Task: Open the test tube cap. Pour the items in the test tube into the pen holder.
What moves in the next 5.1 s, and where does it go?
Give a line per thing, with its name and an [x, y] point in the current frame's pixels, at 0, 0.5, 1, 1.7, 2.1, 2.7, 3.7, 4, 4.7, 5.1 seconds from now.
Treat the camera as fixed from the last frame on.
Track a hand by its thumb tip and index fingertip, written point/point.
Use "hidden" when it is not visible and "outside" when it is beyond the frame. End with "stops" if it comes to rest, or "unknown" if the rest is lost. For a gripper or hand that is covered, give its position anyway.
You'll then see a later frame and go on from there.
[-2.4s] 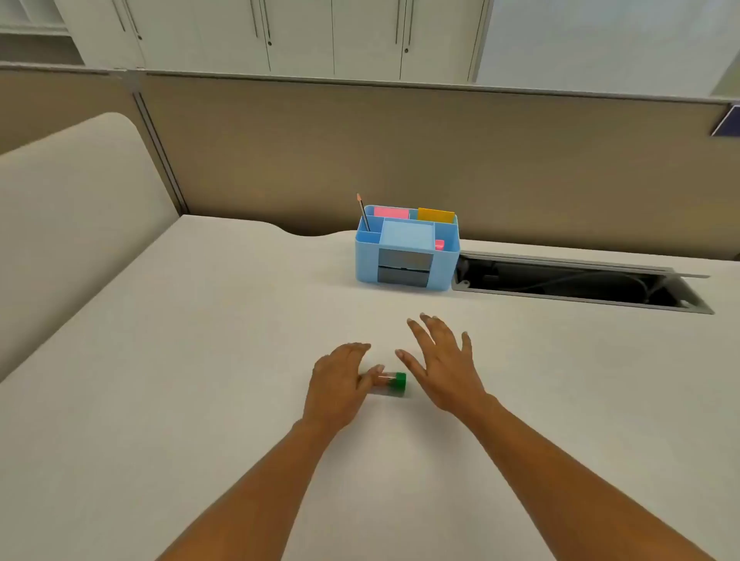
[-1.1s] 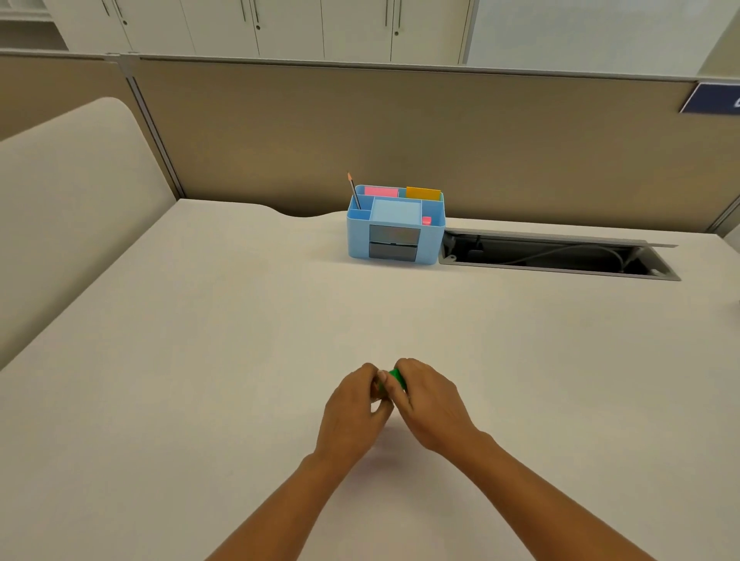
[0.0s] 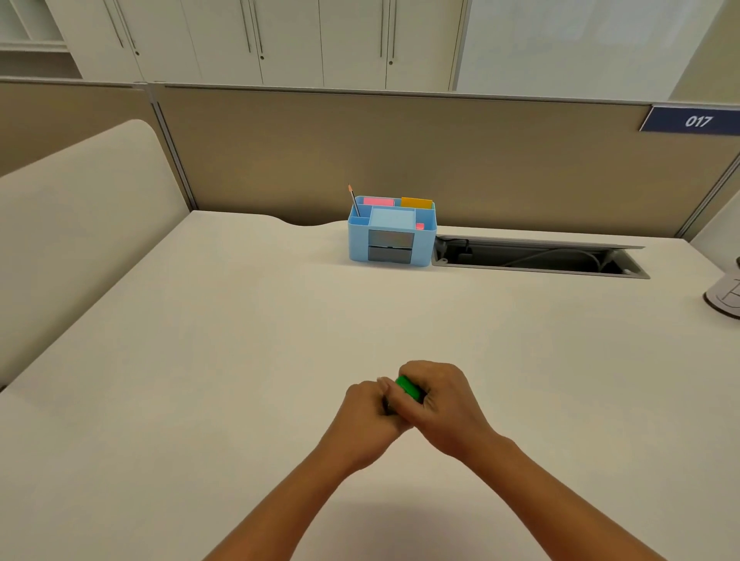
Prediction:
clear plastic test tube: hidden [393, 401] [396, 403] [410, 375] [406, 374] [411, 368] [412, 364] [412, 366] [403, 376] [380, 358]
green test tube cap: [407, 389] [397, 361] [398, 356] [411, 347] [409, 343] [408, 344] [420, 323] [425, 327] [417, 329] [411, 336]
left hand: [410, 410]/[401, 423] [410, 401]/[405, 404] [409, 394]/[401, 401] [416, 360]/[424, 349] [418, 355]/[422, 378] [415, 354]/[438, 348] [419, 351]/[428, 381] [419, 356]/[434, 375] [411, 359]/[429, 372] [382, 346]/[405, 331]
right hand: [382, 382]/[420, 402] [409, 352]/[361, 358] [402, 347]/[366, 373] [427, 337]/[380, 341] [417, 335]/[375, 351] [414, 333]/[383, 348] [434, 313]/[391, 314] [432, 320]/[408, 322] [430, 327]/[408, 322] [405, 344]/[416, 332]

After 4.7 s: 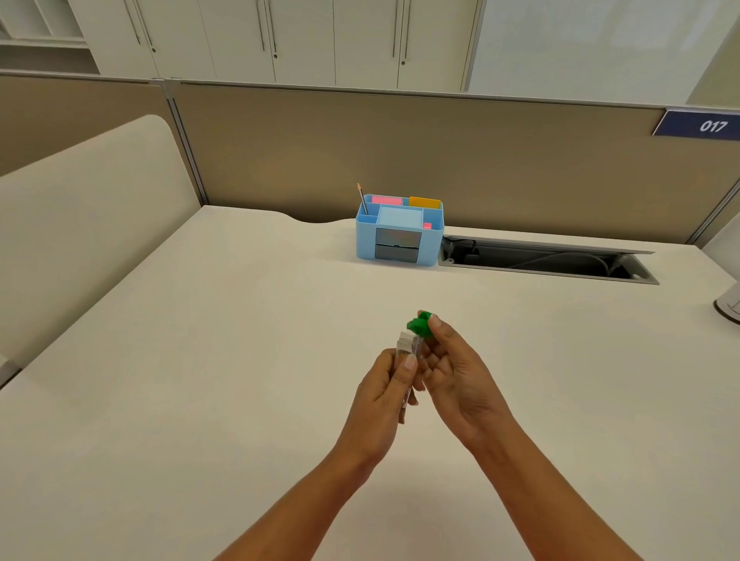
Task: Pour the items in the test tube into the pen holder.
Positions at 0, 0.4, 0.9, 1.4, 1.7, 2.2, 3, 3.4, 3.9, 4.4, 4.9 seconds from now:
clear plastic test tube: [406, 370] [384, 351] [399, 347] [417, 357] [453, 360] [602, 351] outside outside outside stops
green test tube cap: [421, 324] [414, 332] [404, 340] [393, 348] [421, 364] [542, 360] [728, 300] outside outside outside outside
brown pencil shavings: hidden hidden hidden hidden hidden [591, 359] outside outside stops
left hand: [414, 354]/[431, 367] [386, 339]/[409, 326] [408, 348]/[420, 332] [426, 366]/[423, 338] [457, 377]/[453, 353] [542, 353]/[567, 346] outside outside outside outside outside
right hand: [434, 323]/[412, 317] [409, 339]/[420, 327] [420, 340]/[410, 336] [409, 348]/[415, 333] [446, 349]/[453, 335] [601, 331]/[606, 316] outside outside outside outside outside

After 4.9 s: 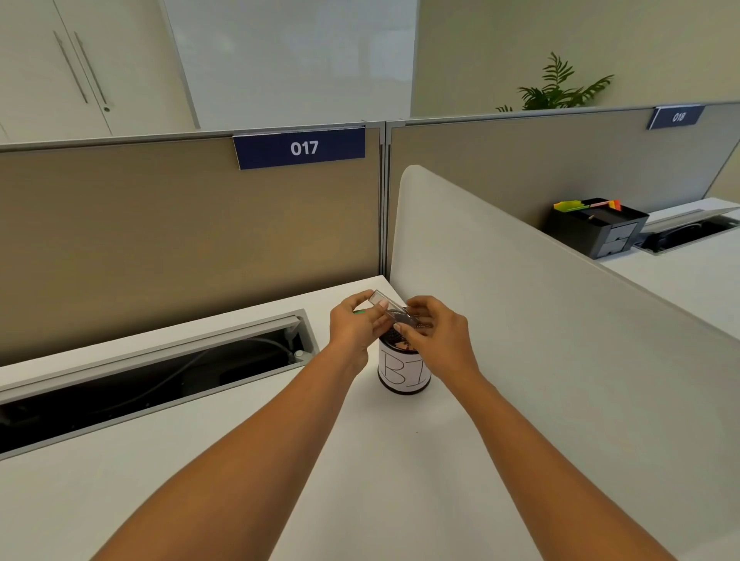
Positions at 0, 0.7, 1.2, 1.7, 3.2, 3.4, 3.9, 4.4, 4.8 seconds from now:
clear plastic test tube: [391, 309] [381, 295] [364, 306] [387, 290] [367, 298] [375, 298] [392, 305] [391, 310] [343, 332]
green test tube cap: [360, 311] [356, 336] [338, 342] [357, 317] [343, 323] [347, 325] [350, 334] [342, 327] [304, 368]
left hand: [387, 304]/[378, 294] [354, 305]/[363, 312] [336, 315]/[348, 317] [366, 288]/[373, 296] [344, 292]/[357, 311] [346, 289]/[364, 316] [351, 318]/[355, 312] [350, 310]/[337, 324] [300, 340]/[307, 352]
right hand: [397, 323]/[408, 299] [396, 278]/[398, 271] [379, 282]/[383, 276] [417, 266]/[391, 291] [408, 316]/[410, 311] [391, 311]/[400, 285] [394, 308]/[410, 308] [396, 312]/[388, 310] [327, 338]/[344, 302]

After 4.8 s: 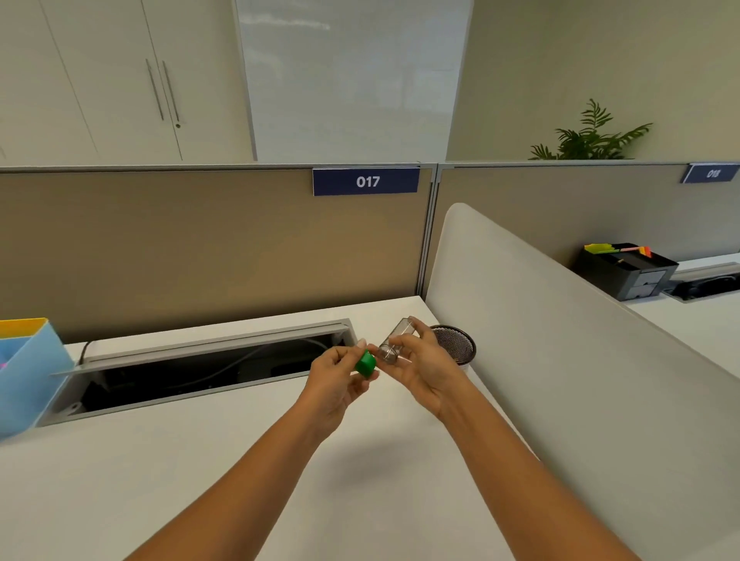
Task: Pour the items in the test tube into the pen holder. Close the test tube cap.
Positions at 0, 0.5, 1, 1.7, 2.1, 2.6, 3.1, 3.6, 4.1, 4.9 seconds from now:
clear plastic test tube: [398, 339] [153, 449] outside hidden hidden hidden hidden hidden hidden hidden
green test tube cap: [365, 364] [75, 489] outside hidden hidden hidden hidden hidden hidden hidden
left hand: [365, 341]/[369, 351] [65, 455]/[87, 470] outside unknown
right hand: [387, 341]/[399, 314] [119, 461]/[188, 402] outside unknown

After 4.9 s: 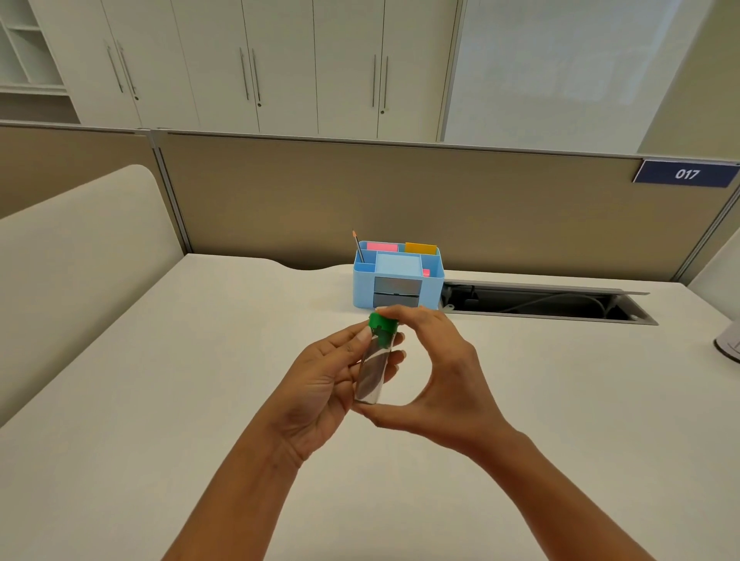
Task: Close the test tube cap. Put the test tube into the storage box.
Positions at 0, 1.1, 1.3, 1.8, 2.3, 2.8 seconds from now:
clear plastic test tube: [373, 367] [382, 360] [391, 334] [407, 264] [399, 263] [401, 266]
green test tube cap: [384, 324] [374, 329] [380, 312] [394, 255] [387, 260] [387, 260]
left hand: [367, 329]/[391, 321] [363, 331]/[370, 325] [369, 328]/[371, 330] [363, 337]/[352, 323] stops
right hand: [353, 398]/[374, 305] [374, 359]/[385, 334] [382, 334]/[392, 313] [401, 267]/[407, 256] stops

